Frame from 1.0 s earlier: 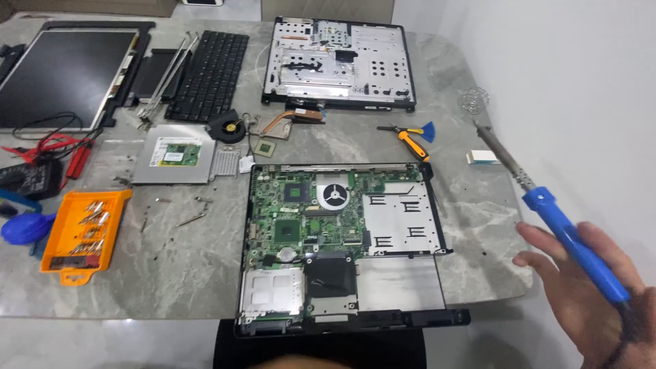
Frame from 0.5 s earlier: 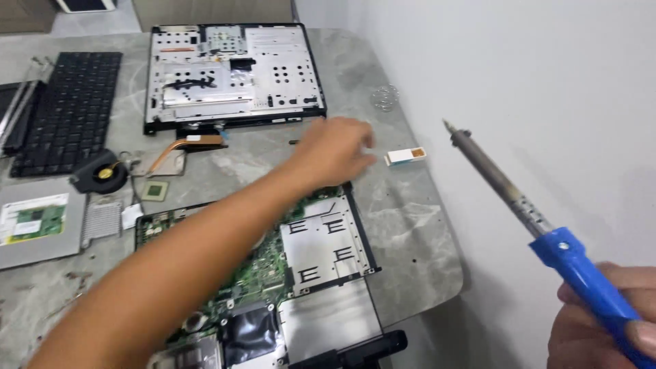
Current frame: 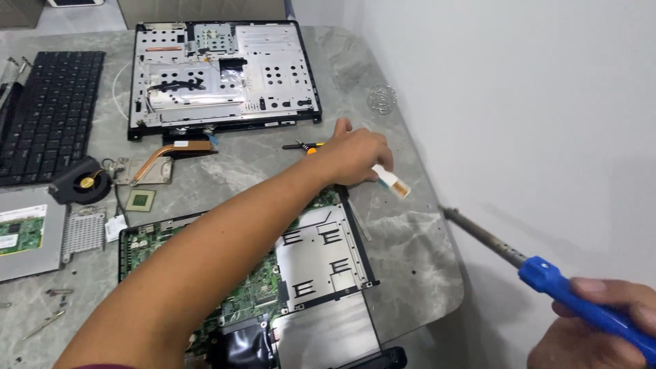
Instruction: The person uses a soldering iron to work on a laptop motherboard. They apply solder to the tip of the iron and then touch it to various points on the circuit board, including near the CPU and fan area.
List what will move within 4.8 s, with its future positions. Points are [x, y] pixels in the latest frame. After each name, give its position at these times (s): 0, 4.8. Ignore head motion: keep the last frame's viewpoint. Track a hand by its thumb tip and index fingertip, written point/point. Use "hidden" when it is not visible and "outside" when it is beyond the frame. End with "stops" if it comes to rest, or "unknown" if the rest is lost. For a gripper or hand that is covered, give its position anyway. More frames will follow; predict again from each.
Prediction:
left hand: [371, 178]/[384, 174] outside

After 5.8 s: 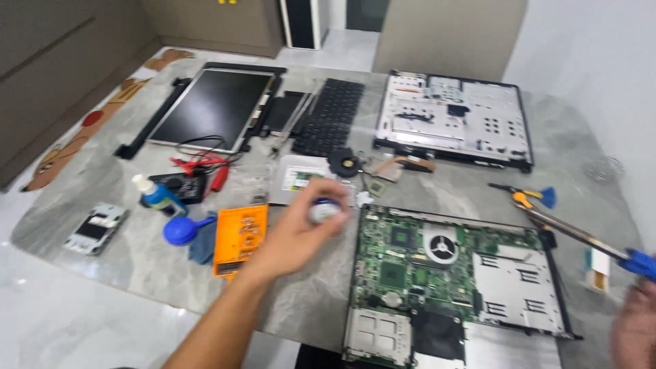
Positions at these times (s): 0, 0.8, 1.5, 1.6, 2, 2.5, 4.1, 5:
blue-handled soldering iron: [620, 256] [565, 218] [624, 197] [639, 194] outside outside hidden hidden
small solder wire spool: [325, 211] [406, 190] [346, 167] [338, 166] hidden hidden hidden hidden
orange-black screwdriver and blue brush bunch: [525, 200] [525, 200] [525, 200] [525, 200] [525, 200] [537, 203] [288, 231] [288, 240]
left hand: [344, 216]/[346, 195] [420, 193]/[410, 182] [351, 166]/[359, 158] [342, 162]/[351, 155] [455, 171]/[460, 158] [525, 207]/[523, 190] [282, 252]/[270, 250] [280, 258]/[270, 256]
right hand: outside [634, 218]/[608, 214] outside outside outside outside unknown

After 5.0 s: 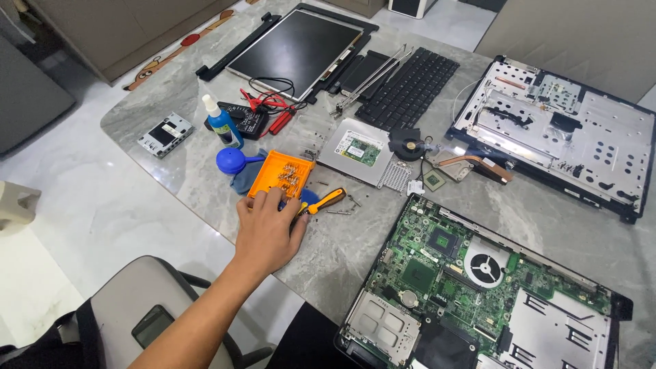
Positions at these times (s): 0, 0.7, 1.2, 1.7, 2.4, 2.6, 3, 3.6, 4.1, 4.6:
black cooling fan: [408, 145] [408, 145] [408, 145] [418, 151] [415, 157] [415, 157] [415, 157] [420, 154] [430, 149] [436, 148]
left hand: [303, 218]/[295, 212] [304, 212]/[292, 216] [379, 162]/[376, 143] [422, 170]/[430, 142] [421, 140]/[421, 133] [412, 120]/[419, 100] [367, 89]/[372, 79] [421, 175]/[435, 145] [420, 180]/[437, 139] [460, 181]/[468, 158]

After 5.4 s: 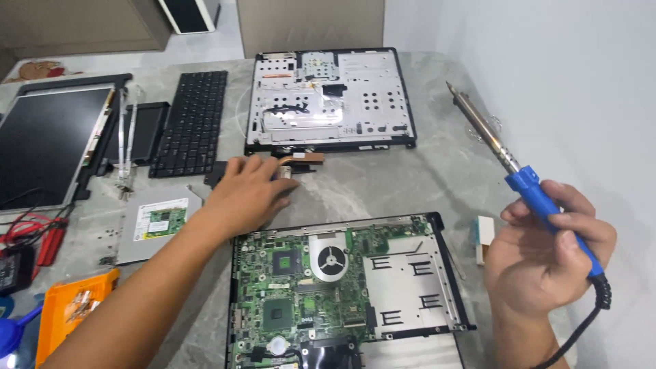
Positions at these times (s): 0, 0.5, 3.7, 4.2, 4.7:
blue-handled soldering iron: [522, 179] [586, 176] hidden [494, 154] [468, 187]
small solder wire spool: hidden hidden outside outside [267, 228]
left hand: [291, 202]/[296, 182] [435, 248]/[434, 251] outside outside [286, 229]/[278, 218]
right hand: [564, 234]/[558, 226] [624, 237]/[619, 227] unknown

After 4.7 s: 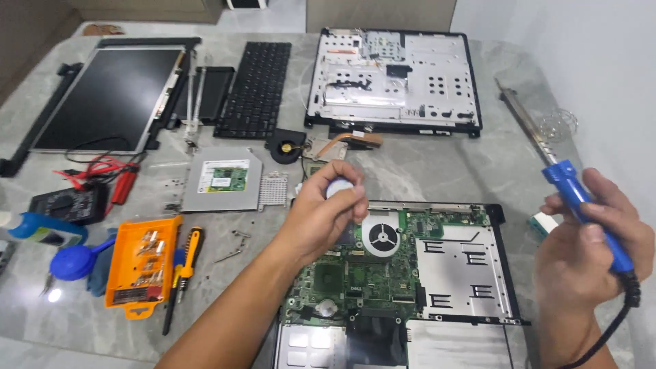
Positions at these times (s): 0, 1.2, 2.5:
blue-handled soldering iron: [560, 174] [417, 194] [425, 185]
small solder wire spool: [340, 191] [383, 237] [379, 235]
left hand: [359, 194]/[353, 182] [394, 241]/[397, 225] [390, 237]/[391, 233]
right hand: [588, 228]/[592, 213] [402, 252]/[403, 239] [415, 237]/[410, 230]

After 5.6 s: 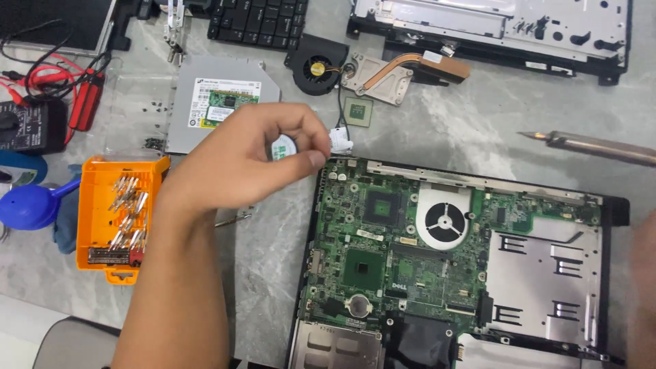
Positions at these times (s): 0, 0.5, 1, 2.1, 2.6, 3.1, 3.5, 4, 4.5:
blue-handled soldering iron: hidden hidden [608, 191] [515, 237] [498, 238] stops
small solder wire spool: [283, 149] [303, 140] [310, 160] [336, 173] hidden hidden hidden hidden hidden
left hand: [316, 157]/[323, 158] [338, 142]/[338, 145] [335, 179]/[339, 177] [342, 186]/[349, 188] stops

